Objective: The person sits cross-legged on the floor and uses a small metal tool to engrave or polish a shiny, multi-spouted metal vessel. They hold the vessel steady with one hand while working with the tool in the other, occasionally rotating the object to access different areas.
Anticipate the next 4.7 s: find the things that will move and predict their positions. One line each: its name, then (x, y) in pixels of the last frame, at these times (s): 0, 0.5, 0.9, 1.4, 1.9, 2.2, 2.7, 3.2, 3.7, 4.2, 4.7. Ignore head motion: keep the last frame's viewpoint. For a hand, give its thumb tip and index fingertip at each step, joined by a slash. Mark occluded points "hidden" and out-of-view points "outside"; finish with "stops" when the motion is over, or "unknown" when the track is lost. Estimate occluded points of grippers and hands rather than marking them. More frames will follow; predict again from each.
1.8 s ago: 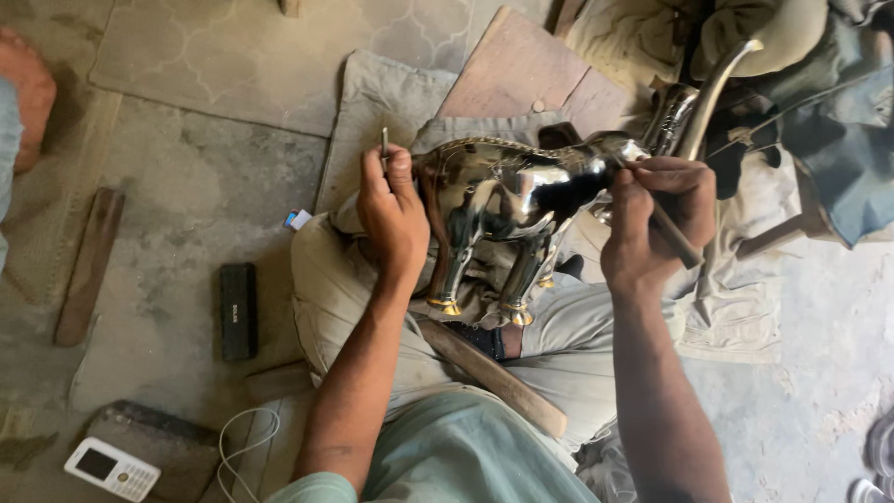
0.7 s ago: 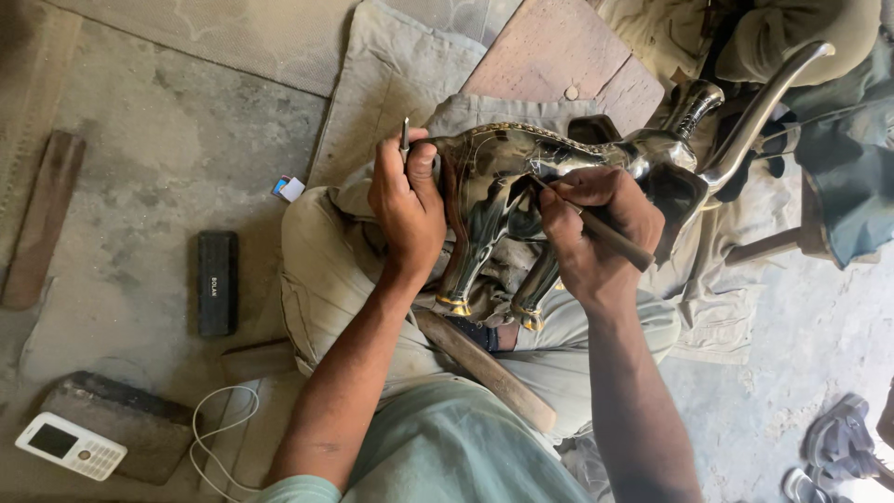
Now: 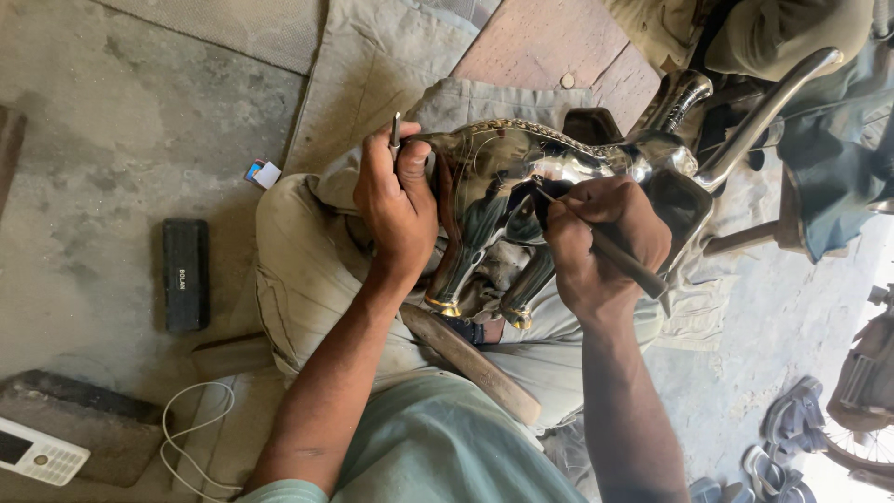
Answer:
wooden-handled engraving tool: (609, 249) (598, 272) (586, 284) (582, 291) (599, 252) (590, 253) (580, 263) (574, 284) (568, 293) (610, 245) (602, 260)
right hand: (567, 208)/(584, 215) (547, 223)/(567, 233) (536, 244)/(555, 249) (533, 248)/(548, 256) (558, 200)/(579, 222) (548, 204)/(568, 220) (527, 225)/(553, 233) (520, 244)/(537, 248) (525, 249)/(538, 260) (562, 206)/(582, 210) (554, 214)/(572, 225)

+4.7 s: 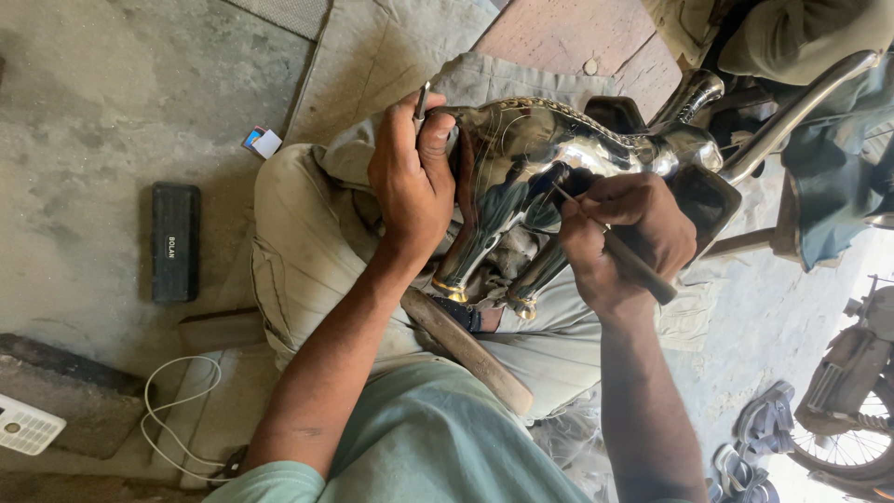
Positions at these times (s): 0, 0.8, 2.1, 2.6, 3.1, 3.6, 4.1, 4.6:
shiny metal elephant figurine: (562, 151) (565, 155) (568, 152) (566, 154) (579, 177) (613, 210) (634, 256) (521, 254)
wooden-handled engraving tool: (622, 253) (595, 286) (598, 263) (582, 284) (710, 278) (704, 245) (694, 194) (451, 219)
small steel chisel: (422, 103) (422, 102) (416, 106) (416, 103) (418, 96) (462, 143) (411, 186) (359, 230)
left hand: (441, 116)/(434, 97) (443, 116)/(433, 95) (437, 116)/(430, 100) (436, 117)/(431, 100) (441, 110)/(436, 95) (488, 154)/(481, 145) (514, 432)/(523, 421) (381, 254)/(369, 225)
right hand: (576, 203)/(593, 215) (544, 237)/(560, 245) (550, 220)/(574, 229) (539, 249)/(552, 254) (720, 246)/(717, 229) (699, 193)/(705, 213) (664, 230)/(650, 160) (449, 237)/(443, 192)

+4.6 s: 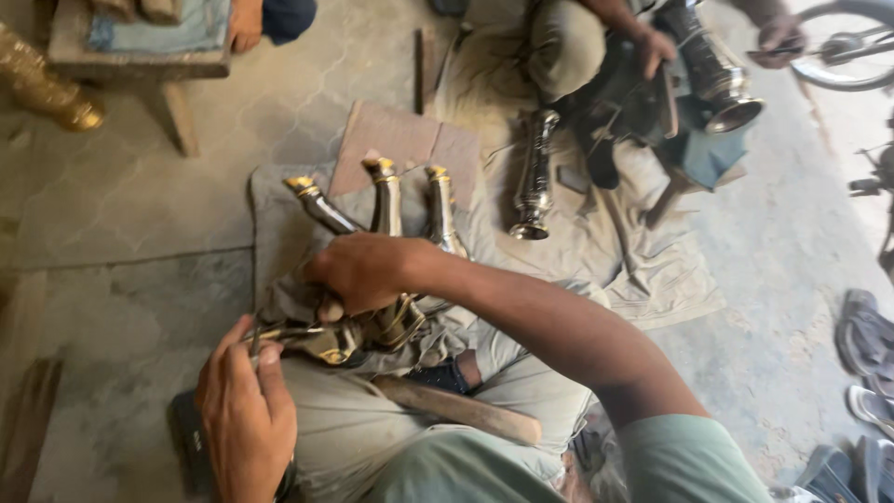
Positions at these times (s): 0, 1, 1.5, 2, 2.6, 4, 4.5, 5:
shiny metal elephant figurine: (391, 305) (395, 286) (395, 289) (396, 292) stops
wooden-handled engraving tool: (330, 307) (476, 299) (476, 295) (476, 304) (475, 325) (463, 309) (466, 310) (474, 306)
small steel chisel: (254, 342) (241, 387) (239, 399) (236, 397) (235, 395) (229, 402) stops
left hand: (274, 350)/(265, 337) (266, 364)/(269, 369) (264, 371)/(266, 376) stops
right hand: (328, 319)/(320, 293) (441, 284)/(446, 283) (440, 282)/(449, 284) (437, 296)/(451, 293) (437, 314)/(449, 314) (420, 305)/(438, 299) (431, 316)/(438, 309) (433, 291)/(449, 290)

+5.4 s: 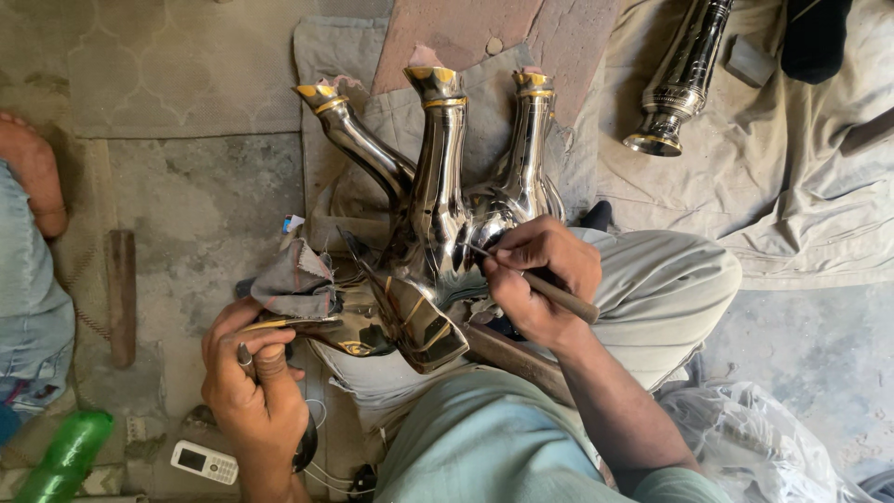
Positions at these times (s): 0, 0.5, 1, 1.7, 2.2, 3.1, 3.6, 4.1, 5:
shiny metal elephant figurine: (444, 245) (444, 244) (437, 243) (435, 247) (437, 247) (458, 263) (521, 309) (556, 294) (437, 305)
wooden-handled engraving tool: (545, 288) (546, 305) (542, 283) (529, 301) (534, 304) (613, 309) hidden hidden hidden
small steel chisel: (244, 358) (245, 360) (239, 357) (238, 358) (238, 362) (335, 380) (410, 394) hidden hidden
left hand: (275, 332)/(285, 331) (274, 333)/(285, 331) (268, 331)/(279, 328) (267, 336)/(277, 332) (266, 338)/(278, 332) (403, 318)/(452, 302) (451, 394)/(458, 372) (576, 398)/(575, 384) (462, 429)/(468, 421)
right hand: (492, 260)/(513, 261) (494, 283)/(513, 284) (490, 252)/(511, 254) (476, 276)/(499, 277) (483, 295)/(500, 291) (612, 220)/(610, 181) unknown

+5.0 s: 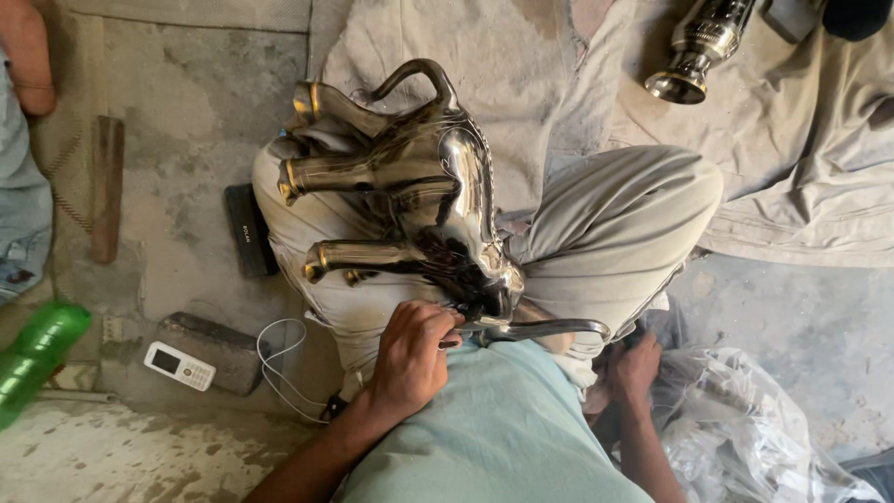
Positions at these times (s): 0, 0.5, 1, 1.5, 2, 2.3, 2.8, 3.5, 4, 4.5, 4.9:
shiny metal elephant figurine: (433, 203) (435, 199) (446, 197) (448, 189) (451, 188) (453, 187) (463, 184) stops
dark metal divider compass: hidden (691, 354) (689, 250) (553, 188) (536, 186) (535, 183) (536, 179) (524, 175) (524, 175) (519, 176) (517, 182)
left hand: (444, 335)/(451, 321) (403, 280)/(391, 258) (482, 201)/(422, 135) (482, 184)/(422, 124) (484, 201)/(424, 120) (482, 200)/(424, 121) (487, 198)/(428, 120) (484, 201)/(427, 117) (481, 195)/(431, 115) (484, 201)/(430, 116) (484, 213)/(436, 124)
right hand: (612, 320)/(643, 309) (685, 347)/(688, 331) (669, 263)/(703, 221) (553, 224)/(532, 152) (543, 221)/(523, 167) (543, 212)/(525, 158) (539, 209)/(526, 152) (527, 208)/(509, 151) (525, 208)/(508, 151) (525, 212)/(503, 149) (524, 222)/(506, 160)

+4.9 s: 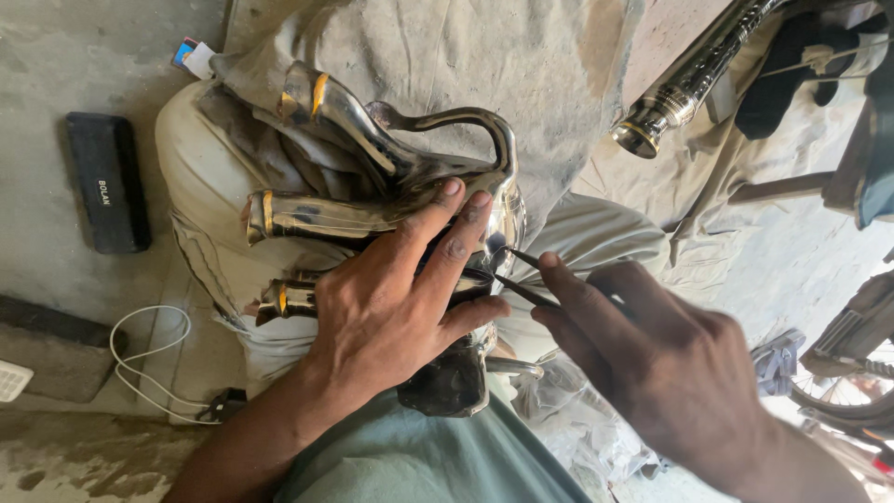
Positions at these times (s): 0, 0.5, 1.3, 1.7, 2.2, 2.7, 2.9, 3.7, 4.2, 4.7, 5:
shiny metal elephant figurine: (475, 254) (472, 254) (465, 279) (460, 275) (460, 276) (463, 275) (465, 275) (465, 269) (459, 271) (461, 267) (453, 265)
dark metal divider compass: (552, 286) (551, 245) (591, 333) (546, 329) (538, 325) (520, 327) (523, 328) (527, 324) (549, 320) (498, 304) (501, 313)
left hand: (508, 308)/(481, 201) (504, 311)/(473, 203) (504, 313)/(454, 218) (494, 305)/(446, 220) (494, 300)/(447, 219) (484, 305)/(452, 219) (486, 301)/(453, 220) (484, 301)/(454, 209) (500, 301)/(443, 196) (483, 335)/(448, 199) (488, 324)/(450, 199)
right hand: (548, 329)/(548, 262) (592, 234)/(564, 239) (575, 343)/(586, 301) (533, 357)/(547, 309) (525, 361)/(544, 309) (513, 365)/(535, 308) (515, 363)/(538, 308) (517, 365)/(550, 302) (539, 341)/(548, 299) (510, 376)/(520, 313) (523, 379)/(523, 316)

